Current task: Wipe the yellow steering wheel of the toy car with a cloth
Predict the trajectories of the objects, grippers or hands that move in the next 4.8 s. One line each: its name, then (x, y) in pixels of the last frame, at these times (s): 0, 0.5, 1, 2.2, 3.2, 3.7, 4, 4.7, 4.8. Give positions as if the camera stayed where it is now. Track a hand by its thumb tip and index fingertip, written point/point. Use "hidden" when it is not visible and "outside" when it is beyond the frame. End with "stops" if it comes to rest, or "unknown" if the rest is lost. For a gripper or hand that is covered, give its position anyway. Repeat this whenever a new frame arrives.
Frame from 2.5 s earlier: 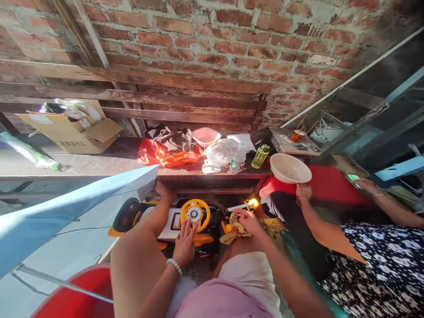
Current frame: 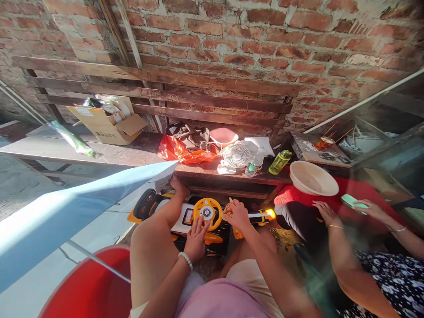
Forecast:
yellow patterned cloth: (229, 210) (210, 198) (192, 212) (214, 198) (208, 209) (200, 203) (216, 208) (200, 227) (208, 228)
right hand: (227, 213)/(226, 207) (211, 200)/(208, 188) (192, 217)/(192, 210) (211, 206)/(211, 202) (213, 217)/(208, 214) (204, 207)/(200, 206) (215, 220)/(216, 216) (205, 241)/(200, 233) (214, 240)/(210, 233)

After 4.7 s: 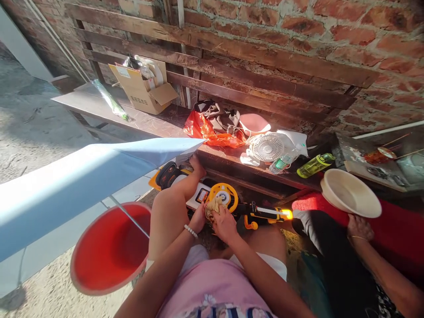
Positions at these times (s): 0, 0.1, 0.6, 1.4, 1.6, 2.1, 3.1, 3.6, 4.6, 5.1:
yellow patterned cloth: (213, 208) (220, 211) (231, 189) (234, 194) (233, 203) (225, 210) (215, 207) (218, 189) (230, 216) (217, 214)
left hand: (205, 201)/(213, 200) (206, 202)/(213, 201) (213, 202)/(216, 205) (218, 206)/(216, 207) (218, 207)/(216, 206) (213, 201)/(215, 206) unknown
right hand: (215, 222)/(212, 214) (225, 224)/(221, 216) (232, 190)/(232, 187) (233, 194)/(236, 191) (231, 203)/(237, 198) (224, 208)/(223, 200) (213, 216)/(210, 216) (220, 199)/(214, 192) (229, 205)/(228, 207) (213, 211)/(212, 206)

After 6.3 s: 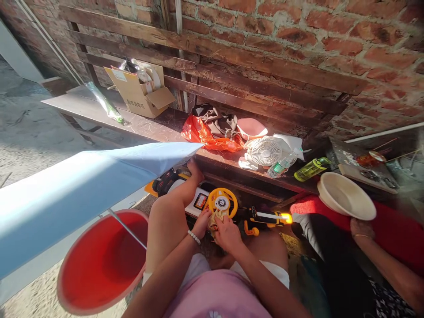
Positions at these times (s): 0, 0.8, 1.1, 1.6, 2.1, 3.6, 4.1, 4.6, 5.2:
yellow patterned cloth: (217, 220) (218, 192) (221, 204) (226, 190) (233, 198) (223, 219) (209, 202) (235, 198) (234, 224)
left hand: (214, 209)/(214, 210) (207, 206)/(215, 208) (207, 205)/(214, 208) (217, 211)/(216, 211) (218, 213)/(217, 212) (214, 208)/(217, 210) (218, 213)/(216, 212) stops
right hand: (219, 230)/(216, 218) (219, 200)/(217, 198) (217, 214)/(214, 211) (229, 201)/(225, 198) (231, 206)/(231, 204) (229, 232)/(222, 225) (211, 204)/(206, 202) (231, 193)/(232, 194) (233, 218)/(238, 210)

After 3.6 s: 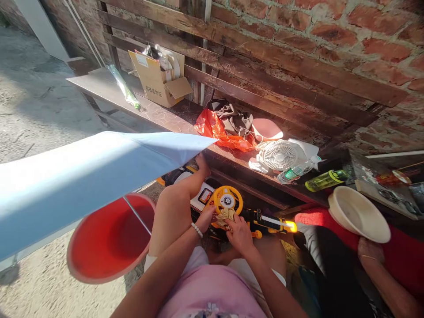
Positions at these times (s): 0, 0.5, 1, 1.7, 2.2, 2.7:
yellow patterned cloth: (227, 217) (215, 198) (240, 198) (237, 224) (242, 207) (239, 205)
right hand: (232, 230)/(225, 222) (216, 201)/(211, 198) (237, 192)/(238, 193) (237, 218)/(243, 211) (239, 206)/(239, 205) (238, 204)/(240, 198)

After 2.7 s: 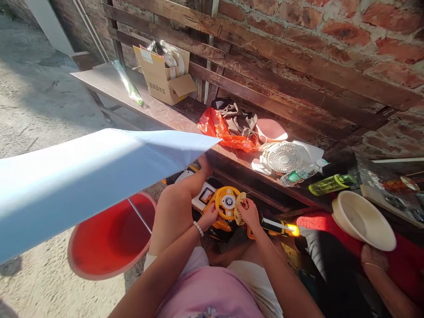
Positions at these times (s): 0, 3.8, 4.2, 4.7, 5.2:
yellow patterned cloth: (240, 206) (235, 209) (240, 191) (232, 218) (259, 211)
right hand: (239, 205)/(242, 199) (239, 218)/(235, 209) (235, 198)/(234, 195) (232, 226)/(231, 220) (258, 216)/(259, 207)

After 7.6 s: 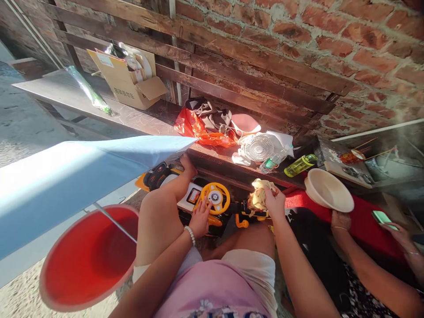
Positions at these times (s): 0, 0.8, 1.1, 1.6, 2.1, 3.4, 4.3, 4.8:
yellow patterned cloth: (260, 195) (241, 209) (240, 207) (246, 187) (223, 223) (235, 215) (230, 221) (227, 225)
right hand: (265, 186)/(262, 187) (226, 219)/(225, 218) (228, 217)/(226, 216) (251, 183)/(251, 177) (233, 213)/(232, 215) (224, 221)/(220, 212) unknown

